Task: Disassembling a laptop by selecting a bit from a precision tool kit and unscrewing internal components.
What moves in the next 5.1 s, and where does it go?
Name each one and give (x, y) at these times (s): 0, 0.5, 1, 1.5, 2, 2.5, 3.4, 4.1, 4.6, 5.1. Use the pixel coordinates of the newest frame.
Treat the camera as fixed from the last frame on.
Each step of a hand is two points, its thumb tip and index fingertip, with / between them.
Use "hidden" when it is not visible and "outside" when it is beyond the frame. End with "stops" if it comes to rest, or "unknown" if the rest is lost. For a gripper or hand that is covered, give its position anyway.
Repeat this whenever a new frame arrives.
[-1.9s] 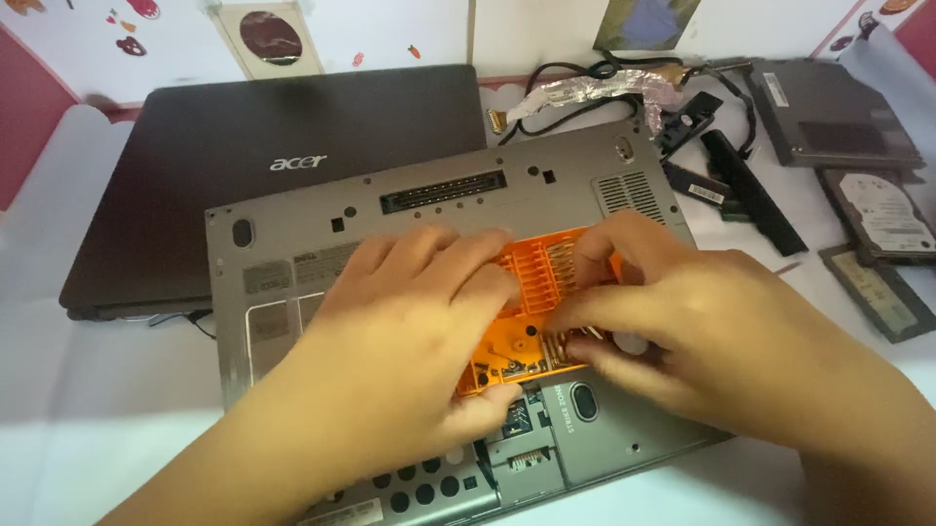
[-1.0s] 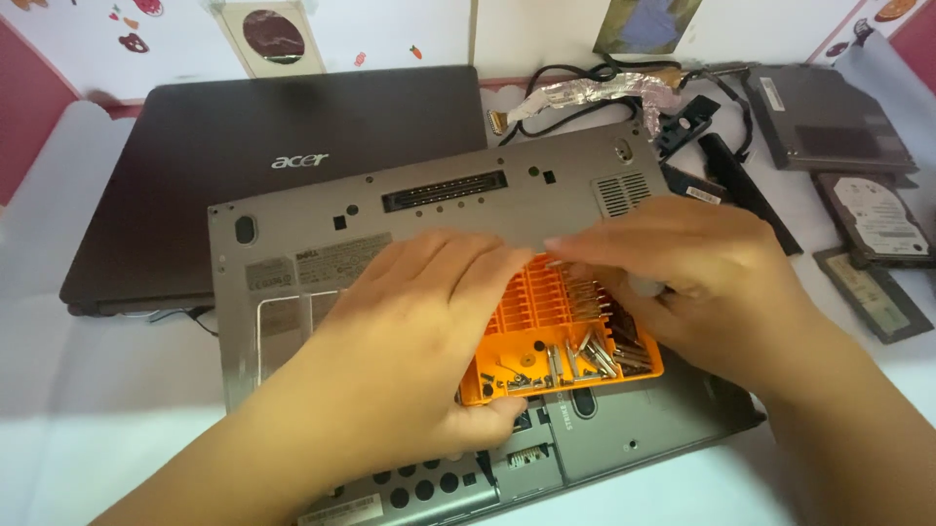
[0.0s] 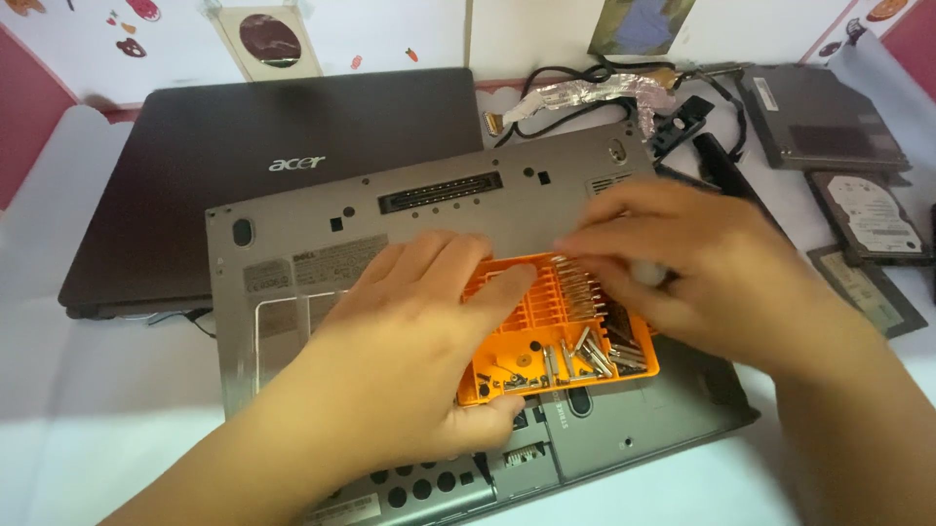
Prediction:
precision screwdriver with gray cap: (651, 272) (634, 265) (752, 225) (638, 285) (638, 292) (642, 291) (745, 256) (720, 281) (655, 292) (749, 231)
small silver screwdriver bit: (562, 260) (557, 263) (556, 264) (555, 265) (554, 266) (553, 267) (542, 263) (542, 263) hidden hidden
small silver screwdriver bit: hidden hidden hidden hidden hidden (542, 365) (543, 359) (609, 292) (556, 273) hidden
left hand: (510, 409)/(522, 279) (510, 406)/(516, 293) (509, 401)/(521, 279) (506, 403)/(505, 294) (510, 406)/(507, 292) (508, 410)/(505, 291) (506, 400)/(506, 276) (510, 401)/(508, 264) (511, 403)/(510, 263) (511, 403)/(519, 275)
right hand: (587, 264)/(558, 250) (575, 258)/(559, 261) (611, 260)/(552, 271) (598, 268)/(572, 272) (585, 273)/(567, 272) (590, 274)/(565, 269) (564, 360)/(560, 349) (613, 304)/(638, 313) (604, 264)/(557, 263) (606, 262)/(552, 278)

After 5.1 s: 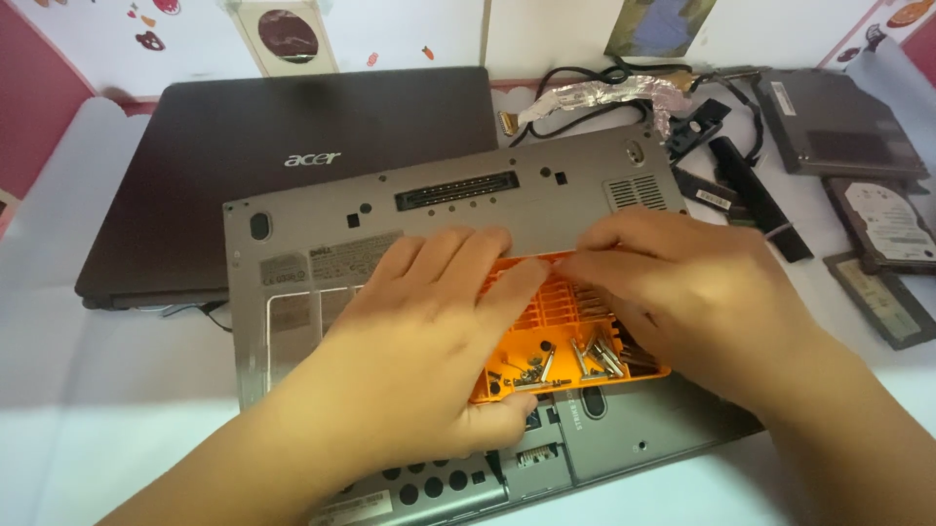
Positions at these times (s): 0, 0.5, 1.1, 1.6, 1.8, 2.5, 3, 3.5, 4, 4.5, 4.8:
precision screwdriver with gray cap: (772, 234) (644, 297) (635, 276) (659, 287) (672, 283) (667, 290) (671, 278) (669, 280) (755, 250) (704, 294) (653, 305)
small silver screwdriver bit: (547, 367) (547, 367) (547, 367) (547, 367) (547, 367) (547, 367) (547, 367) (547, 367) (546, 363) (597, 283) (565, 275)
left hand: (525, 402)/(536, 274) (522, 401)/(529, 284) (519, 397)/(532, 282) (518, 393)/(523, 294) (523, 398)/(525, 288) (528, 398)/(527, 281) (529, 403)/(522, 283) (523, 406)/(528, 280) (528, 404)/(522, 275) (524, 400)/(532, 264) (525, 399)/(530, 270)
right hand: (624, 262)/(568, 278) (598, 273)/(561, 263) (587, 283)/(614, 269) (583, 263)/(575, 269) (598, 270)/(580, 263) (624, 280)/(586, 282) (630, 269)/(588, 257) (628, 276)/(584, 263) (594, 347)/(568, 363) (622, 290)/(615, 280) (601, 281)/(590, 290)

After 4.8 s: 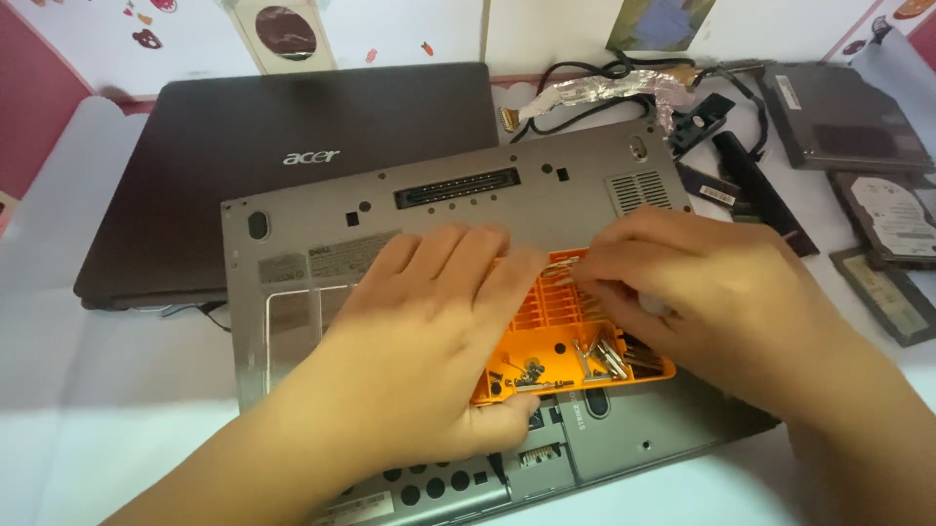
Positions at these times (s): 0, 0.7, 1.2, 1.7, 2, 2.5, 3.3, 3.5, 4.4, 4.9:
precision screwdriver with gray cap: (655, 304) (780, 239) (657, 287) (650, 291) (644, 298) (790, 252) (680, 316) (669, 294) (664, 299) (654, 297)
left hand: (525, 401)/(529, 269) (526, 406)/(533, 288) (525, 399)/(527, 289) (526, 401)/(528, 288) (527, 401)/(524, 289) (531, 403)/(517, 278) (531, 404)/(524, 271) (532, 400)/(538, 269) (523, 395)/(516, 309) (524, 393)/(506, 314)
right hand: (602, 279)/(591, 289) (603, 283)/(567, 285) (596, 278)/(571, 279) (601, 284)/(577, 289) (600, 287)/(575, 286) (617, 364)/(593, 366) (601, 324)/(589, 311) (599, 288)/(588, 284) (596, 286)/(582, 292) (601, 289)/(594, 305)

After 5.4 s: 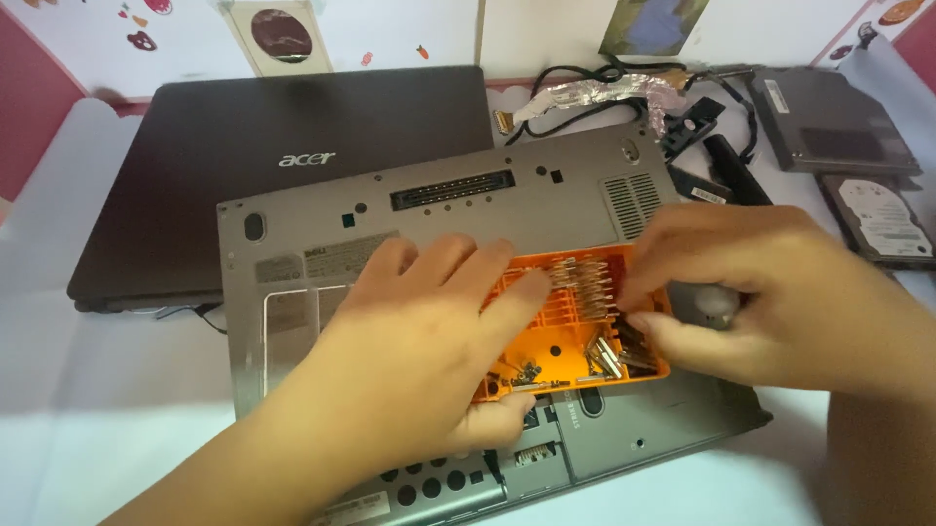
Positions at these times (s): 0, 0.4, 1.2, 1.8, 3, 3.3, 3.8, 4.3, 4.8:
precision screwdriver with gray cap: (718, 302) (697, 335) (708, 314) (676, 315) (636, 318) (630, 320) (639, 306) (691, 269) (666, 301)
left hand: (521, 401)/(530, 281) (524, 404)/(520, 288) (530, 392)/(512, 261) (527, 392)/(515, 266) (528, 386)/(512, 299) (527, 386)/(513, 299) (522, 386)/(519, 298) (527, 386)/(520, 288) (526, 385)/(515, 297)
right hand: (644, 315)/(629, 322) (639, 365)/(620, 359) (650, 325)/(637, 305) (636, 328)/(635, 318) (580, 288)/(564, 284) (593, 287)/(558, 284) (599, 284)/(553, 282) (612, 258)/(589, 245) (608, 289)/(574, 283)

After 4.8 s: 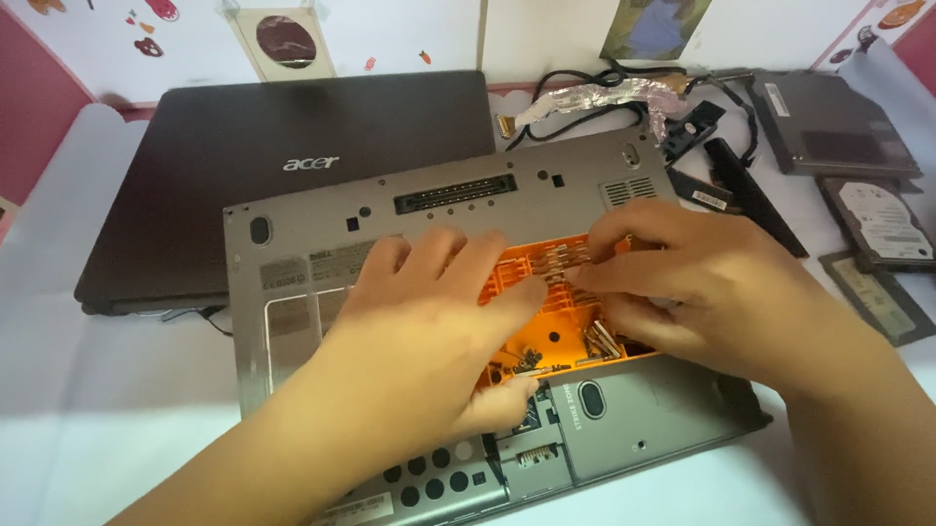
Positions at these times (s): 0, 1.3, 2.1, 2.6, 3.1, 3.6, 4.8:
precision screwdriver with gray cap: (665, 301) (716, 307) (673, 293) (685, 300) (655, 294) hidden (694, 303)
left hand: (527, 383)/(516, 297) (524, 393)/(510, 267) (524, 390)/(510, 271) (525, 388)/(506, 274) (526, 386)/(522, 288) (530, 387)/(514, 309) (531, 391)/(519, 284)
right hand: (608, 289)/(575, 283) (645, 342)/(631, 315) (632, 312)/(640, 312) (640, 307)/(631, 311) (589, 289)/(573, 302) (590, 281)/(571, 290) (639, 317)/(634, 313)

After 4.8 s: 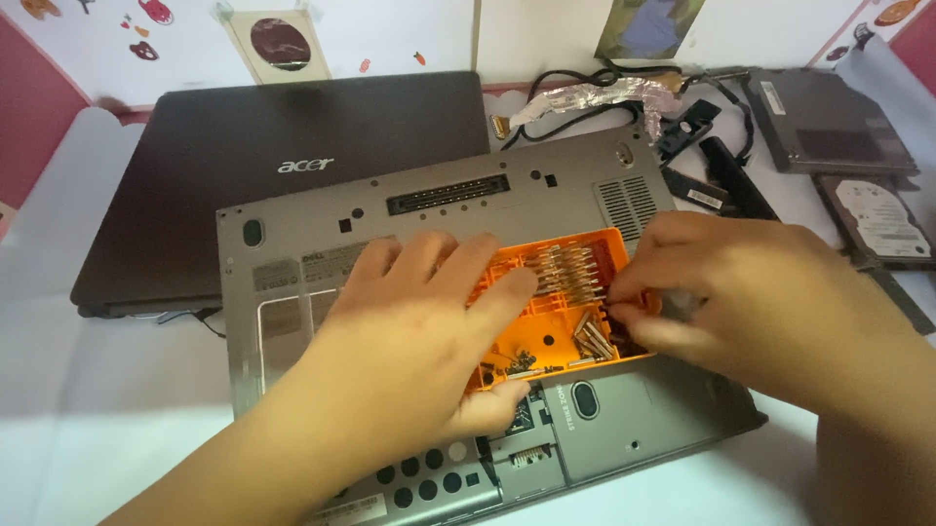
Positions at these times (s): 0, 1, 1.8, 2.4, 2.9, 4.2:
precision screwdriver with gray cap: (684, 301) (690, 283) (658, 261) (672, 299) (647, 304) (647, 309)
small silver screwdriver bit: hidden hidden (601, 248) (568, 280) (548, 289) (552, 295)
left hand: (522, 391)/(509, 283) (518, 388)/(503, 279) (518, 392)/(500, 273) (519, 387)/(496, 281) (514, 385)/(507, 304) (510, 380)/(487, 336)
right hand: (630, 315)/(625, 311) (633, 311)/(618, 293) (621, 261)/(630, 245) (595, 289)/(575, 276) (569, 305)/(554, 297) (583, 292)/(564, 295)

